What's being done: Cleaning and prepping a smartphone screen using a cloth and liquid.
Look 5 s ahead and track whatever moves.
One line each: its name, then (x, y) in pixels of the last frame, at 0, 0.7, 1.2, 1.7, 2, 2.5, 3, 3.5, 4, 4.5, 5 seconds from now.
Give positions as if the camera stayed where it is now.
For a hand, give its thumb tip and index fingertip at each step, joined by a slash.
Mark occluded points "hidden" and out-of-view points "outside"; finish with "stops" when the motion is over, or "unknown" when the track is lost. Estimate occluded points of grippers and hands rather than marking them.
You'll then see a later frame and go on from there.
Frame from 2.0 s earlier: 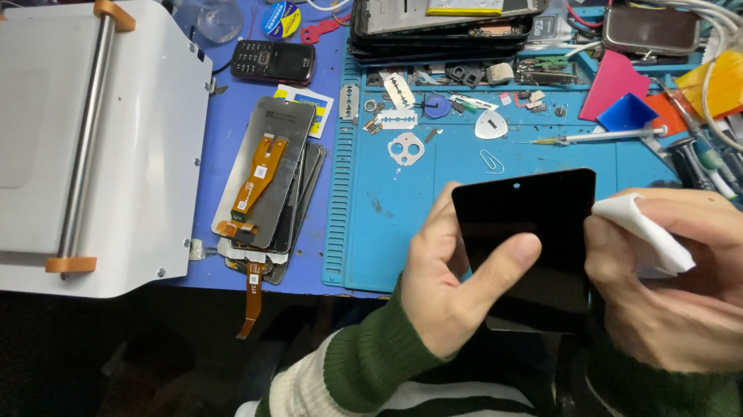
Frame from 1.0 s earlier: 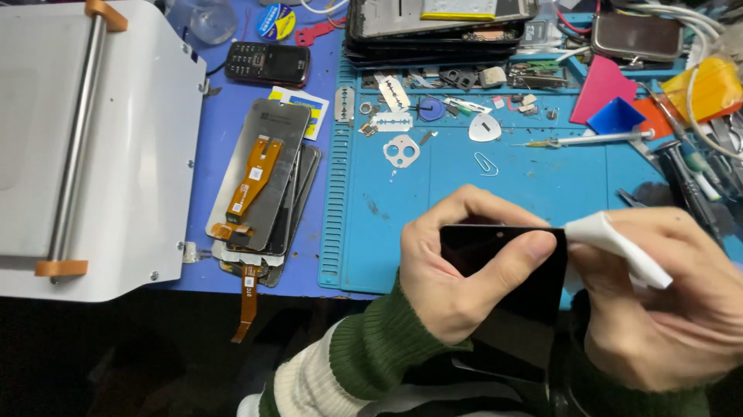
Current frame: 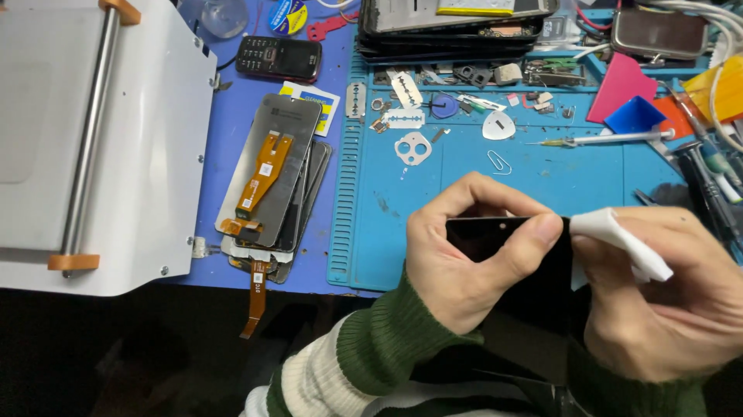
black smartphone screen panel: (517, 299) (514, 299) (497, 247) (518, 242) (533, 254) (525, 256) (520, 252) (518, 249) (539, 267) (527, 262) (521, 258)
white cleaning cloth: (621, 241) (597, 247) (611, 261) (624, 280) (671, 295) (636, 292) (615, 288) (626, 287) (662, 285) (622, 268) (609, 267)
left hand: (547, 221)/(534, 221) (535, 211)/(520, 218) (539, 214)/(485, 112) (578, 244)/(568, 229) (595, 266)/(584, 250) (590, 263)/(585, 248) (581, 259)/(572, 245) (583, 258)/(573, 245) (596, 264)/(591, 248) (590, 262)/(585, 248) (582, 254)/(574, 246)
right hand: (580, 222)/(586, 227) (565, 218)/(573, 226) (563, 240)/(602, 246) (575, 253)/(614, 261) (630, 297)/(655, 270) (639, 305)/(612, 246) (598, 256)/(617, 268) (613, 307)/(638, 267) (615, 294)/(628, 255) (605, 244)/(610, 249) (607, 233)/(608, 250)

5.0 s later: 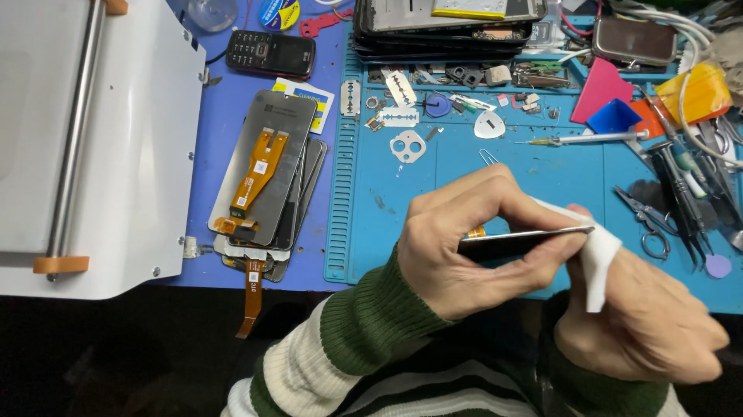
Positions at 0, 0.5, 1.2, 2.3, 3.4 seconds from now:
black smartphone screen panel: (520, 242) (526, 245) (525, 252) stops
white cleaning cloth: (594, 251) (608, 247) (599, 247) (642, 305) (618, 292)
left hand: (578, 236)/(571, 228) (577, 237)/(570, 230) (585, 242)/(578, 234) (591, 260)/(581, 239) (589, 249)/(582, 229)
right hand: (593, 219)/(593, 235) (605, 265)/(597, 219) (592, 234)/(590, 238) (585, 326)/(587, 281) (578, 282)/(601, 266)

